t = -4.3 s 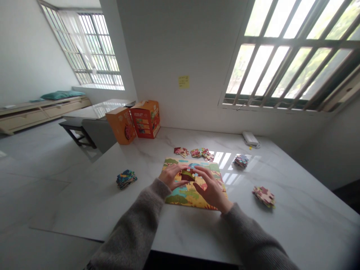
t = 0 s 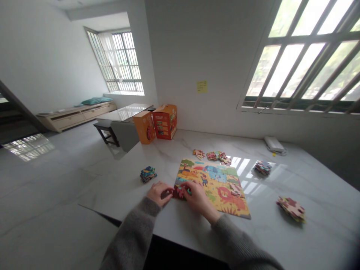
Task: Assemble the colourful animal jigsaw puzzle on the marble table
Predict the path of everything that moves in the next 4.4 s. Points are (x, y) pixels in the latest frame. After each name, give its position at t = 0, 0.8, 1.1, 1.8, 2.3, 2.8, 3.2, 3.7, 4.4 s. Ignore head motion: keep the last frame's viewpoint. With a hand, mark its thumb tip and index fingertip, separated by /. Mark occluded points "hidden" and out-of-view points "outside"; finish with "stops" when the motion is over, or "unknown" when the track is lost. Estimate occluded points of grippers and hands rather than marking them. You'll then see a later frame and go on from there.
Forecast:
left hand: (170, 195)/(173, 191) (173, 196)/(172, 197) (172, 196)/(172, 197) (174, 198)/(177, 187) (174, 197)/(179, 188) (170, 198)/(177, 185) (171, 197)/(176, 188) (170, 196)/(176, 183) (169, 185)/(172, 183)
right hand: (184, 189)/(180, 189) (201, 204)/(196, 195) (201, 204)/(195, 197) (200, 204)/(195, 198) (200, 204)/(195, 197) (200, 204)/(195, 198) (200, 204)/(195, 197) (200, 204)/(195, 197) (211, 174)/(207, 170)

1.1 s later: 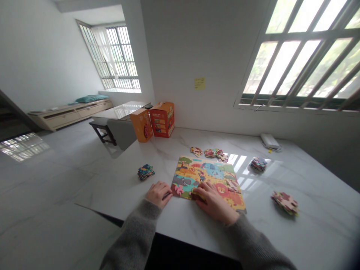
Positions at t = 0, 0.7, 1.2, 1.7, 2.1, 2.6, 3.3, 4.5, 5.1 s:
left hand: (170, 193)/(170, 194) (171, 196)/(175, 184) (171, 194)/(177, 185) (168, 195)/(174, 182) (168, 194)/(174, 185) (168, 194)/(174, 180) (167, 183)/(170, 181) (165, 181)/(168, 181) (170, 197)/(175, 186)
right hand: (198, 200)/(192, 194) (197, 200)/(192, 194) (197, 200)/(192, 194) (197, 200)/(192, 194) (198, 201)/(192, 194) (197, 201)/(192, 194) (208, 171)/(205, 167) (210, 153)/(208, 151) (209, 151)/(209, 146)

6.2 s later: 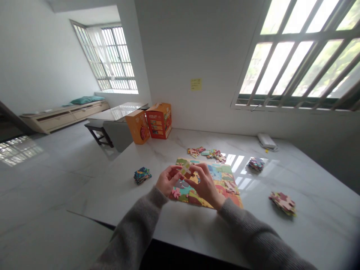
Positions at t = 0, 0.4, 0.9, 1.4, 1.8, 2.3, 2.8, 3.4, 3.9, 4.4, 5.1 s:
light green and brown corner puzzle piece: (185, 168) (184, 169) (190, 177) (188, 169) (185, 166) (210, 165) (239, 204) (242, 207) stops
left hand: (181, 173)/(181, 168) (186, 170)/(183, 167) (190, 177)/(187, 179) (186, 172)/(182, 173) (184, 169)/(180, 159) (186, 172)/(186, 166) (188, 175)/(189, 174) (240, 214)/(240, 202) (237, 213)/(236, 208) (235, 210)/(234, 210) (231, 213)/(236, 211)
right hand: (188, 179)/(190, 169) (191, 178)/(188, 172) (194, 174)/(193, 169) (195, 176)/(195, 166) (196, 175)/(194, 168) (214, 168)/(212, 162) (244, 202)/(239, 194) (244, 190)/(238, 187) (238, 193)/(234, 184) (237, 188)/(230, 185) (236, 193)/(231, 188)

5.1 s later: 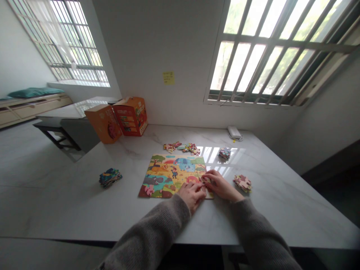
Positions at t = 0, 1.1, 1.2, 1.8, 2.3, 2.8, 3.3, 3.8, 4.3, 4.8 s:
olive and tan puzzle piece: hidden hidden hidden (198, 151) (200, 148) (191, 158) (186, 170) (194, 171) (190, 168) (186, 166)
left hand: (201, 200)/(206, 197) (205, 197)/(205, 197) (205, 197)/(205, 197) (205, 198)/(206, 190) (197, 185)/(200, 182) (184, 165)/(184, 163) (182, 164)/(184, 162) (191, 172)/(187, 169) (189, 169)/(186, 160) (184, 168)/(182, 160)
right hand: (206, 181)/(202, 178) (205, 178)/(202, 172) (204, 176)/(201, 171) (198, 153)/(198, 152) (199, 151)/(202, 146) (192, 163)/(196, 149) (192, 169)/(192, 168) (199, 165)/(198, 161) (196, 168)/(195, 162) (192, 173)/(190, 162)

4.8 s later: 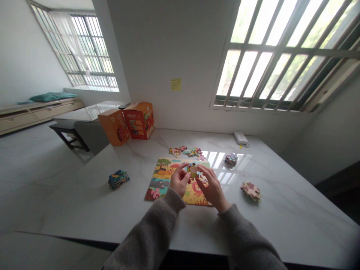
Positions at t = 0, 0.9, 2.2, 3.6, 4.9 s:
olive and tan puzzle piece: (193, 171) (164, 179) (158, 174) stops
brown and beige puzzle piece: hidden (171, 151) (171, 150) (170, 172) (182, 176)
left hand: (191, 172)/(189, 164) (145, 183)/(149, 181) (146, 184)/(151, 179) (146, 183)/(151, 179) (181, 174)/(182, 171)
right hand: (199, 178)/(197, 166) (166, 184)/(166, 180) (175, 151)/(174, 151) (175, 176)/(175, 173) (190, 175)/(187, 173)

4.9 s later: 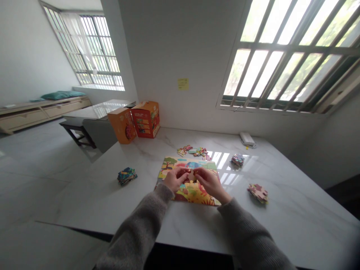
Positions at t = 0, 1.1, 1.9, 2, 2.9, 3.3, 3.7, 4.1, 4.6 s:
brown and beige puzzle piece: (191, 175) (219, 188) (220, 187) (220, 186) stops
left hand: (189, 173)/(189, 170) (206, 193)/(208, 187) (221, 207)/(221, 196) stops
right hand: (197, 175)/(194, 172) (223, 186)/(219, 184) (223, 185)/(219, 183) (222, 181)/(218, 179) (212, 179)/(210, 179) (213, 176)/(209, 177) (216, 170)/(212, 172) (216, 173)/(212, 172) (219, 182)/(216, 180)

